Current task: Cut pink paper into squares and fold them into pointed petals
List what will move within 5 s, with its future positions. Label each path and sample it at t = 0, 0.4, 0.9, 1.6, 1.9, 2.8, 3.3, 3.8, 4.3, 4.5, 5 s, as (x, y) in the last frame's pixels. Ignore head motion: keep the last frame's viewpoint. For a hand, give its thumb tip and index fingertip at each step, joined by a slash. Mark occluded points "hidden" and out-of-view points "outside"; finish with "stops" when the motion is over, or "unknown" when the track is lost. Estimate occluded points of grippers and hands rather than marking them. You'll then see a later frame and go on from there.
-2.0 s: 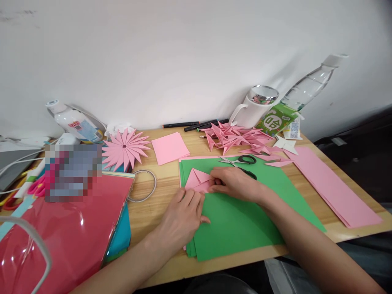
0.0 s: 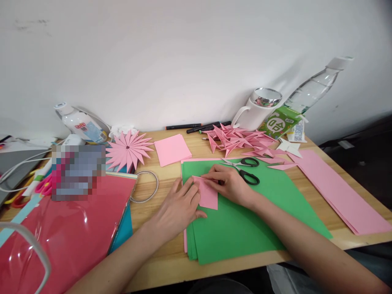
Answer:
right hand: (206, 181)/(198, 180) (205, 180)/(200, 180) (207, 183)/(199, 183) (212, 196)/(209, 199) (212, 191)/(206, 192) (209, 191)/(202, 194) (210, 190)/(203, 195) (209, 189)/(193, 185) (209, 190)/(194, 188) (209, 191)/(196, 188) (212, 191)/(206, 195)

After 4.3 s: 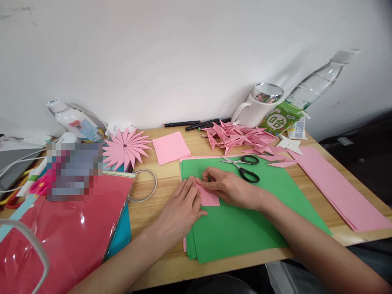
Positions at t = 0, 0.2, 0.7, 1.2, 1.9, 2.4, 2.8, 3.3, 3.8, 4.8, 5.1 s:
folded pink paper petal: (208, 194) (208, 194) (208, 194) (207, 192) (207, 193) (207, 192) (199, 198) (176, 180) (179, 182) (175, 179) (169, 178)
left hand: (207, 213)/(200, 193) (206, 212)/(199, 194) (205, 211)/(200, 190) (205, 219)/(209, 194) (209, 223)/(207, 194) (207, 218)/(208, 193) (195, 197)/(197, 192) (181, 184)/(174, 194) (185, 187)/(180, 193) (177, 184)/(176, 185) (174, 180)/(171, 184)
right hand: (208, 189)/(193, 187) (208, 189)/(194, 187) (211, 189)/(205, 193) (212, 187)/(202, 188) (212, 187)/(202, 190) (220, 194)/(213, 191) (203, 194)/(206, 188) (179, 183)/(179, 169) (181, 186)/(186, 180) (177, 194)/(188, 192) (174, 199)/(181, 191)

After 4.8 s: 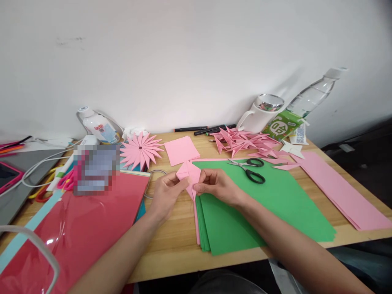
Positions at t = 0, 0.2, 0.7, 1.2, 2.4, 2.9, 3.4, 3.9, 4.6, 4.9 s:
folded pink paper petal: (190, 176) (185, 174) (185, 174) (186, 174) (192, 175) (192, 178) (192, 178) (192, 183) (195, 189) (195, 189)
left hand: (193, 179)/(191, 181) (190, 176)/(187, 180) (190, 175)/(185, 179) (192, 177)/(186, 185) (195, 180)/(190, 173) (193, 181)/(192, 178) (191, 181)/(194, 178) (193, 179)/(192, 177) (197, 183)/(191, 178) (195, 182)/(192, 185)
right hand: (193, 188)/(201, 188) (191, 192)/(195, 186) (190, 190)/(196, 196) (187, 188)/(196, 195) (196, 178)/(195, 176) (195, 180)/(194, 178) (198, 179)/(194, 179) (197, 178)/(195, 179) stops

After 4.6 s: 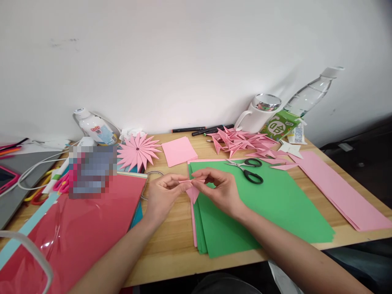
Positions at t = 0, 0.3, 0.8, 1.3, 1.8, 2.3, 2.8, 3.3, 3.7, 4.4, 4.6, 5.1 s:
folded pink paper petal: (192, 190) (192, 191) (190, 193) (187, 192) (188, 173) (186, 175) (182, 176) (181, 180) (181, 184) (188, 183) (189, 184) (190, 188)
left hand: (194, 184)/(188, 180) (191, 184)/(189, 187) (192, 183)/(186, 186) (191, 181)/(184, 187) (183, 171)/(187, 170) (192, 180)/(192, 183) (188, 177)/(188, 177) (185, 182)/(186, 179) (186, 183)/(181, 180) (191, 185)/(187, 182) (192, 183)/(187, 187) (193, 183)/(188, 189)
right hand: (193, 182)/(193, 178) (194, 181)/(193, 179) (191, 184)/(191, 177) (191, 183)/(192, 178) (195, 180)/(194, 177) (192, 181)/(194, 180) (190, 184)/(191, 181) (194, 183)/(191, 184) (194, 185)/(192, 184) (193, 182)/(193, 186) (193, 182)/(193, 186) (190, 183)/(195, 192)

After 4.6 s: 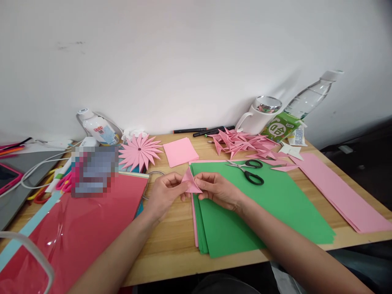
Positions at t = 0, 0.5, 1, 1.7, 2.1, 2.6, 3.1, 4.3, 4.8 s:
folded pink paper petal: (190, 184) (191, 188) (194, 189) (191, 184) (188, 184) (191, 181) (195, 177) (196, 179) (196, 182)
left hand: (193, 183)/(189, 187) (194, 183)/(190, 189) (196, 186)/(195, 192) (193, 182)/(193, 185) (190, 180)/(189, 186) (195, 183)/(192, 191) (192, 177)/(193, 187) (197, 182)/(194, 193) (199, 183)/(195, 190)

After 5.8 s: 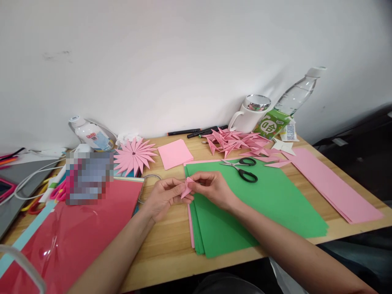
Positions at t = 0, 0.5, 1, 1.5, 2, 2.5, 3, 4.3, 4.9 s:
folded pink paper petal: (187, 188) (186, 186) (186, 181) (189, 179) (191, 178) (191, 179) (190, 181) (187, 188) (190, 177)
left hand: (189, 186)/(186, 189) (188, 182)/(185, 188) (188, 182)/(185, 184) (186, 182)/(184, 181) (185, 182)/(183, 180) (186, 184)/(185, 181) (189, 185)/(187, 182) (189, 189)/(189, 188) (184, 182)/(178, 182)
right hand: (186, 185)/(186, 187) (186, 183)/(184, 183) (190, 179)/(190, 180) (185, 187)/(183, 180) (188, 182)/(187, 177) (189, 179)/(189, 176) (188, 183)/(188, 178) (186, 186)/(189, 188) (189, 183)/(192, 182)

